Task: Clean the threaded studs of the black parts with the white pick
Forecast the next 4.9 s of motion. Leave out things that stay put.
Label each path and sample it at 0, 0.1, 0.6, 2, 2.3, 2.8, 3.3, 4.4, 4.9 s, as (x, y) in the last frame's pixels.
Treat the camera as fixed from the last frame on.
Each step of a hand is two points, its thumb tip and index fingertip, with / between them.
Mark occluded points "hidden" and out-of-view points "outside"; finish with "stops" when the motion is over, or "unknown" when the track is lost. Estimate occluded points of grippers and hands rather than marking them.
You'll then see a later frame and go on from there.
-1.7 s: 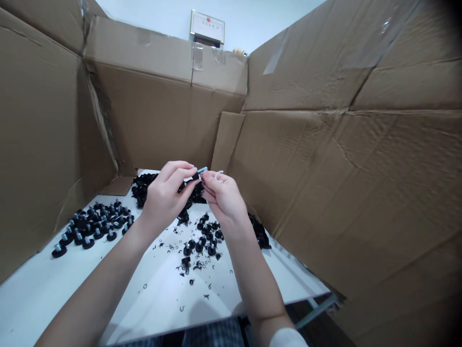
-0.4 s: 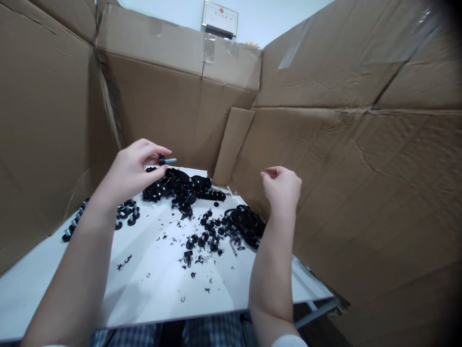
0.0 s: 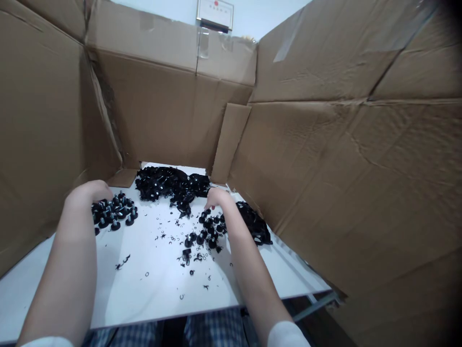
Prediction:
white dental floss pick: hidden hidden hidden (228, 173) (254, 164) (239, 169) (224, 173) (309, 169) (247, 170)
black knob with threaded stud: hidden hidden (206, 210) (189, 169) (186, 171) (181, 159) (195, 167) (131, 136) (195, 169)
right hand: (204, 203)/(208, 200) (201, 208)/(205, 205) (197, 203)/(201, 199) (211, 166)/(210, 175) (245, 153)/(241, 159) (240, 160)/(240, 156) (203, 164)/(203, 174) (296, 149)/(282, 153) (221, 163)/(219, 164)

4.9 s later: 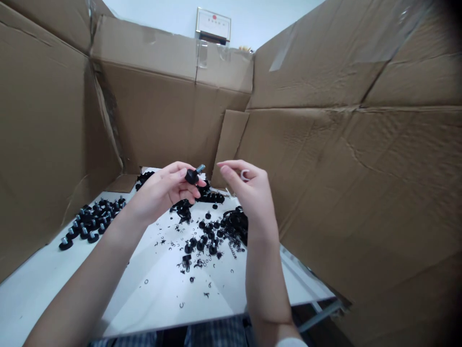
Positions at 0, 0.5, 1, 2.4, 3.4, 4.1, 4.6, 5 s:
white dental floss pick: (245, 174) (262, 171) (277, 169) (223, 177) (230, 176) (267, 170) (259, 171) (253, 173)
black knob with threaded stud: (194, 174) (199, 180) (174, 170) (197, 173) (203, 188) (187, 183) (168, 168) (192, 177)
left hand: (191, 169)/(196, 173) (199, 189)/(195, 182) (173, 180)/(169, 172) (198, 181)/(193, 175) (207, 193)/(202, 188) (187, 191)/(181, 179) (174, 176)/(172, 159) (191, 179)/(197, 175)
right hand: (220, 168)/(218, 169) (213, 172)/(211, 182) (262, 156)/(259, 164) (198, 170)/(205, 181) (207, 176)/(208, 179) (249, 157)/(248, 162) (255, 167)/(254, 163) (236, 160)/(230, 161)

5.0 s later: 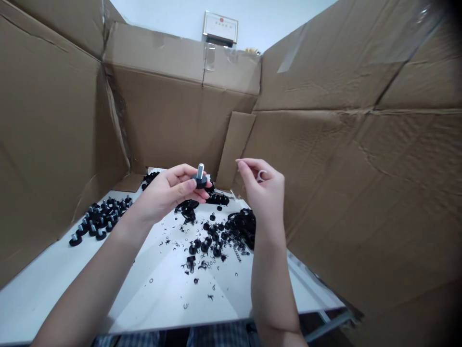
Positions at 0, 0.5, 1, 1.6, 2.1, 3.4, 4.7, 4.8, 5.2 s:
white dental floss pick: (261, 175) (243, 187) (257, 171) (241, 181) (246, 183) (244, 174) (294, 180) (292, 180) (275, 179)
black knob with threaded stud: (201, 178) (198, 176) (199, 176) (206, 179) (207, 173) (193, 170) hidden hidden hidden
black knob with threaded stud: hidden hidden hidden hidden hidden hidden (196, 243) (196, 243) (201, 219)
left hand: (200, 180)/(205, 177) (205, 185)/(195, 174) (195, 166)/(207, 176) (208, 185)/(203, 171) (206, 179)/(203, 167) (197, 178)/(193, 163) (200, 242)/(199, 238) (199, 244)/(198, 240) (210, 221)/(205, 223)
right hand: (244, 162)/(237, 163) (264, 155)/(235, 173) (231, 171)/(233, 173) (220, 176)/(221, 171) (220, 179)/(227, 175) (222, 174)/(231, 164) (272, 167)/(270, 166) (270, 167)/(269, 167) (248, 174)/(250, 171)

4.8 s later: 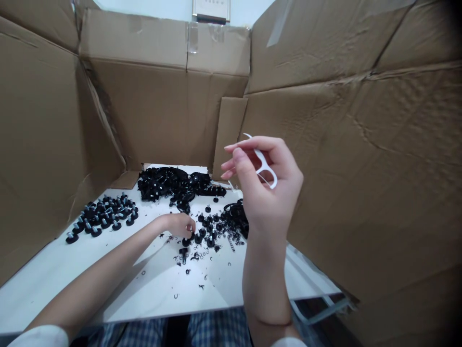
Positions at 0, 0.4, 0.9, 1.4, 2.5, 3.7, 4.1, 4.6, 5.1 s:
white dental floss pick: (262, 162) (248, 163) (202, 172) (196, 178) (204, 165) (214, 166) (216, 168) (241, 162) (225, 167)
black knob with threaded stud: (191, 235) (193, 212) (193, 172) (183, 177) (192, 155) (190, 159) (191, 160) (193, 164) (184, 162)
left hand: (193, 236)/(193, 232) (202, 213)/(198, 215) (192, 169)/(184, 184) (180, 178)/(173, 187) (187, 159)/(190, 155) (190, 161)/(182, 162) (191, 161)/(183, 162) (194, 171)/(189, 161) (188, 169)/(183, 159)
right hand: (238, 149)/(237, 150) (220, 159)/(222, 157) (184, 178)/(190, 173) (172, 183)/(180, 181) (186, 159)/(186, 149) (198, 157)/(194, 161) (200, 157)/(196, 161) (225, 150)/(223, 154) (215, 157)/(200, 143)

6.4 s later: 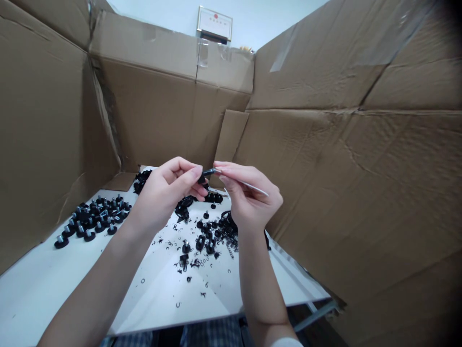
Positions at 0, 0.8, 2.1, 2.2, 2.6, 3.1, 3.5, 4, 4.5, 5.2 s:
white dental floss pick: (247, 185) (235, 178) (271, 168) (258, 165) (236, 179) (245, 177) (246, 175) (237, 176) (257, 165) (239, 181)
black knob with threaded stud: (205, 174) (206, 176) (173, 158) (190, 165) (197, 168) (203, 175) (206, 176) (207, 192) (188, 167) (201, 177)
left hand: (204, 166)/(201, 175) (207, 183)/(205, 174) (170, 153)/(169, 156) (186, 162)/(183, 161) (198, 174)/(194, 164) (205, 176)/(198, 174) (207, 182)/(200, 175) (204, 198)/(211, 189) (183, 159)/(184, 166) (201, 164)/(196, 179)
right hand: (223, 175)/(217, 174) (212, 179)/(213, 175) (254, 157)/(257, 159) (247, 159)/(247, 152) (224, 176)/(214, 172) (229, 174)/(223, 171) (237, 170)/(226, 162) (217, 176)/(222, 180) (241, 158)/(242, 157) (226, 178)/(218, 172)

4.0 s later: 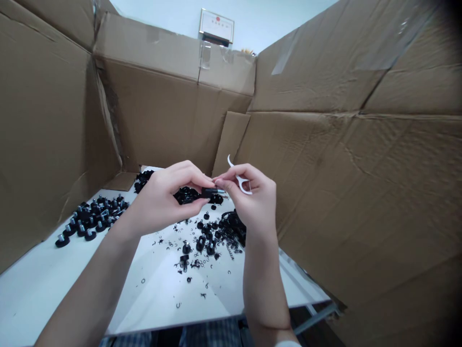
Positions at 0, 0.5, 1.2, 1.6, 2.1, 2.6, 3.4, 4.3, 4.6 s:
white dental floss pick: (238, 177) (258, 167) (241, 182) (243, 183) (233, 189) (249, 184) (248, 190) stops
black knob with threaded stud: (209, 193) (190, 168) (203, 178) (204, 177) (205, 182) (208, 179) (206, 175) (205, 178) (207, 180)
left hand: (206, 199)/(213, 190) (186, 159)/(186, 167) (203, 165)/(198, 179) (204, 166)/(200, 180) (207, 171)/(203, 182) (209, 176)/(205, 176) (207, 176)/(197, 176) (208, 183)/(200, 181) (209, 186)/(201, 182)
right hand: (218, 177)/(224, 181) (242, 160)/(244, 158) (228, 179)/(221, 173) (228, 179)/(220, 174) (220, 181)/(207, 179) (236, 177)/(223, 165) (224, 187)/(223, 181) (222, 190)/(221, 188) (224, 188)/(222, 189)

